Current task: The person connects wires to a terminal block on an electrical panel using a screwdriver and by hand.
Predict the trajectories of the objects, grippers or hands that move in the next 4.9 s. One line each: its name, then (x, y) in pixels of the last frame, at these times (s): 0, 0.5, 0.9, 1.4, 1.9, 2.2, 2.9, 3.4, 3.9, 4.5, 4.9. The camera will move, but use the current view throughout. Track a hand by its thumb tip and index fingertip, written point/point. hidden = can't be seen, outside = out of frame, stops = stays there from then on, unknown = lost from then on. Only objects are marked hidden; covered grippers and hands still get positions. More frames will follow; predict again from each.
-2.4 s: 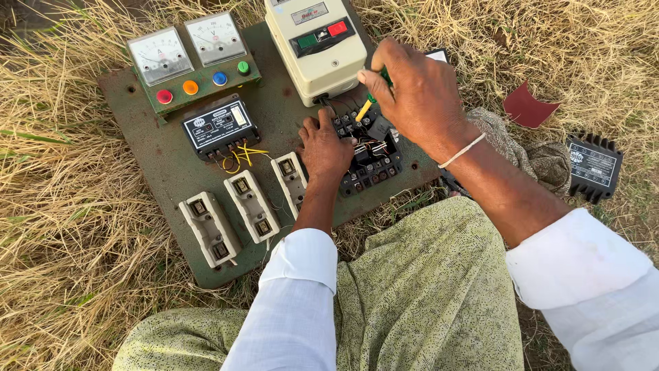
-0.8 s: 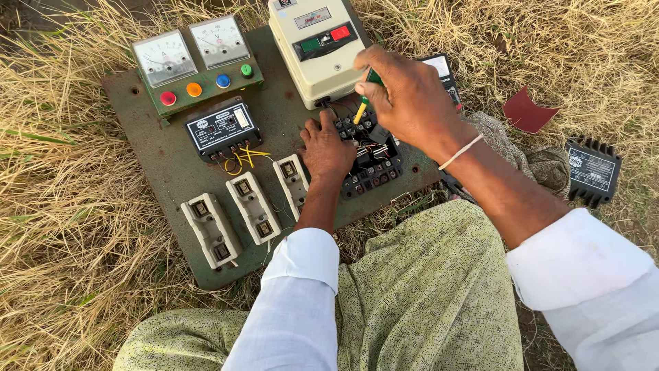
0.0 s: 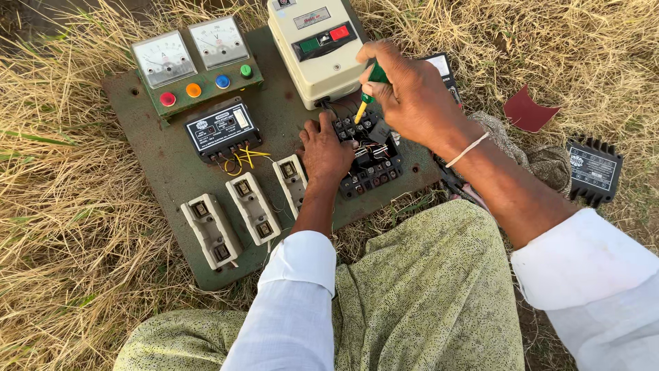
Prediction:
green and yellow screwdriver: (368, 96) (369, 96) (368, 98) (367, 96) (361, 94) (361, 89) (369, 89) (375, 88) (366, 90) (373, 83) (372, 87)
left hand: (355, 147)/(331, 118) (336, 145)/(337, 118) (341, 151)/(352, 126) (344, 150)/(350, 126) (352, 127)/(349, 110) (363, 113)/(357, 113) (364, 121)/(368, 107) (368, 124)/(371, 109) (361, 125)/(358, 124) (361, 123)/(366, 118) (362, 126)/(370, 111)
right hand: (362, 84)/(362, 56) (361, 83)/(372, 58) (359, 87)/(366, 60) (358, 88)/(362, 60) (343, 87)/(353, 64) (347, 78)/(345, 82) (390, 27)/(378, 73) (379, 32)/(385, 80) (349, 58)/(376, 82) (358, 37)/(370, 71) (397, 21)/(389, 66)

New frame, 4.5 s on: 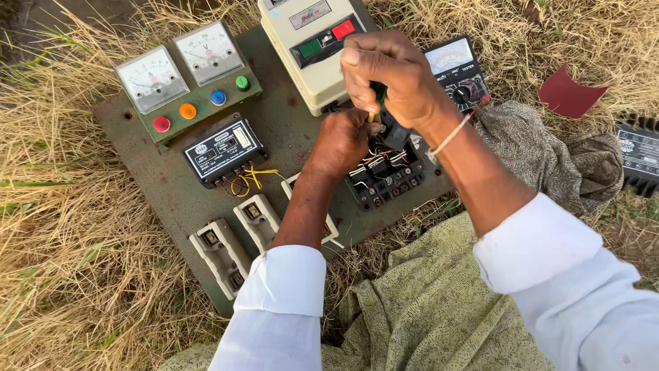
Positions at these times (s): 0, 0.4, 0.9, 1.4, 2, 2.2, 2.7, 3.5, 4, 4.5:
green and yellow screwdriver: (376, 101) (375, 105) (375, 109) (373, 111) (371, 115) (373, 114) (376, 119) (376, 127) (375, 122) (375, 117)
left hand: (370, 127)/(374, 119) (370, 129)/(379, 112) (380, 129)/(379, 115) (375, 126)/(374, 123) (368, 131)/(373, 120) (371, 130)/(374, 122) (375, 134)/(376, 122) (371, 141)/(372, 137) (367, 139)/(366, 134) (376, 141)/(374, 134)
right hand: (353, 51)/(371, 85) (401, 19)/(396, 70) (364, 38)/(380, 79) (351, 72)/(385, 102) (364, 53)/(376, 92) (361, 66)/(384, 96) (380, 46)/(390, 94) (378, 64)/(396, 110) (369, 92)/(391, 115) (387, 58)/(393, 103)

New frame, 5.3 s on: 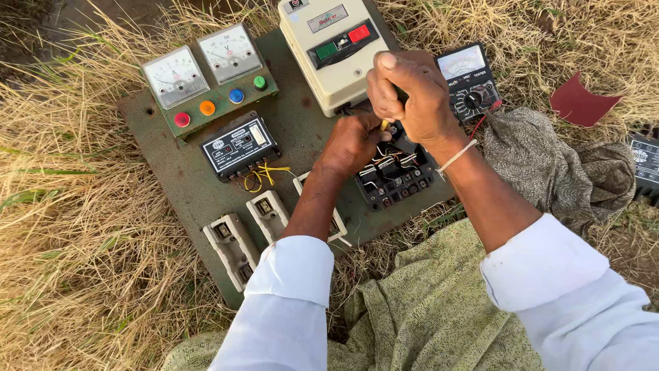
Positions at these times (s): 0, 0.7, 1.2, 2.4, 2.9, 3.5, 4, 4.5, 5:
green and yellow screwdriver: (390, 113) (389, 112) (386, 113) (464, 177) (457, 165) (490, 134) (461, 129) (454, 115) (450, 120)
left hand: (388, 136)/(386, 124) (383, 132)/(388, 123) (377, 138)/(377, 135) (382, 188)/(359, 153) (379, 189)/(372, 150) (384, 189)/(374, 157) (388, 191)/(372, 152) (391, 187)/(367, 145) (393, 185)/(367, 145)
right hand: (389, 57)/(399, 99) (380, 71)/(397, 106) (395, 53)/(401, 96) (404, 176)/(414, 161) (400, 151)/(416, 123) (508, 64)/(501, 78) (523, 73)/(499, 100) (520, 63)/(488, 93) (507, 66)/(478, 100)

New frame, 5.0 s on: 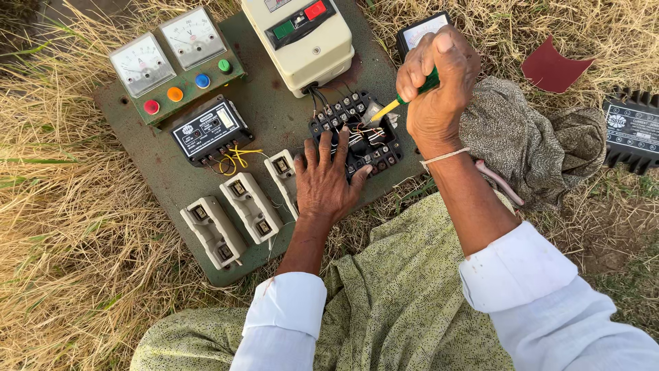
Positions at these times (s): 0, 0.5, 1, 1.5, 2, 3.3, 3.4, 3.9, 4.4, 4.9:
green and yellow screwdriver: (403, 98) (423, 93) (462, 103) (442, 143) stops
left hand: (369, 168)/(343, 129) (371, 168)/(348, 132) (357, 135)/(352, 132) (361, 127)/(356, 123) (357, 137)/(360, 129) (373, 142)/(368, 131) (371, 140)/(369, 132) (364, 144)/(368, 138) (372, 153)/(370, 145) (369, 158)/(369, 141)
right hand: (449, 39)/(431, 76) (508, 31)/(473, 62) (537, 33)/(504, 72) (388, 140)/(389, 124) (381, 145)/(376, 124) (391, 131)/(389, 122) (391, 132)/(390, 122) (395, 137)/(390, 126) (391, 136)/(394, 128) (398, 141)/(393, 135)

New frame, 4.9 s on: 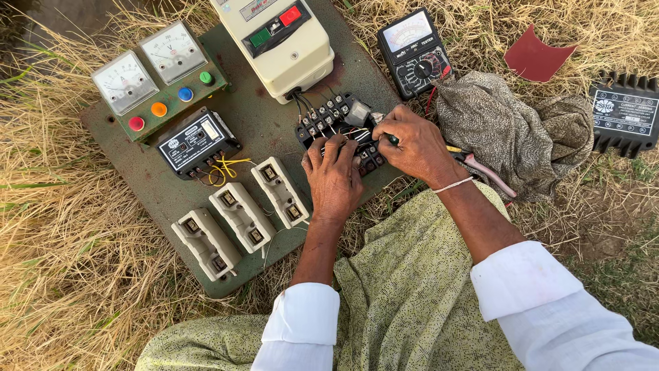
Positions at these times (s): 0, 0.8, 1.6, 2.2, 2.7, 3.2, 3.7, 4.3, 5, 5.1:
green and yellow screwdriver: (424, 143) (419, 145) (416, 135) (418, 129) (410, 137) (415, 138) (409, 138) stops
left hand: (357, 162)/(355, 145) (354, 138)/(350, 135) (355, 144)/(349, 133) (339, 135)/(319, 106) (343, 132)/(335, 121) (340, 134)/(337, 127) (341, 133)/(337, 130) (344, 133)/(339, 124) (344, 127)/(337, 122) (343, 127)/(336, 123)
right hand: (384, 143)/(379, 138) (372, 139)/(376, 131) (365, 123)/(376, 107) (370, 110)/(372, 103) (366, 126)/(368, 119) (365, 133)/(367, 124) (356, 125)/(366, 122) (358, 124)/(356, 116) stops

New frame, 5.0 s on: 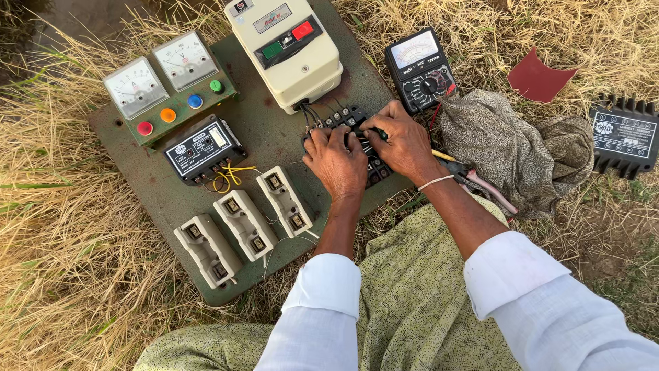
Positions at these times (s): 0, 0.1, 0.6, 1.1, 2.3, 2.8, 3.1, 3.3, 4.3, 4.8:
green and yellow screwdriver: (414, 145) (414, 146) (415, 146) (415, 146) (410, 142) (409, 145) (409, 145) (410, 144) (407, 144) (426, 86)
right hand: (367, 137)/(364, 128) (366, 136)/(365, 126) (369, 137)/(366, 127) (367, 137)/(365, 126) (360, 130)/(364, 121) (360, 134)/(365, 127) (360, 136)/(363, 126) (360, 135)/(362, 125) (362, 132)/(372, 123) (429, 2)/(418, 31)

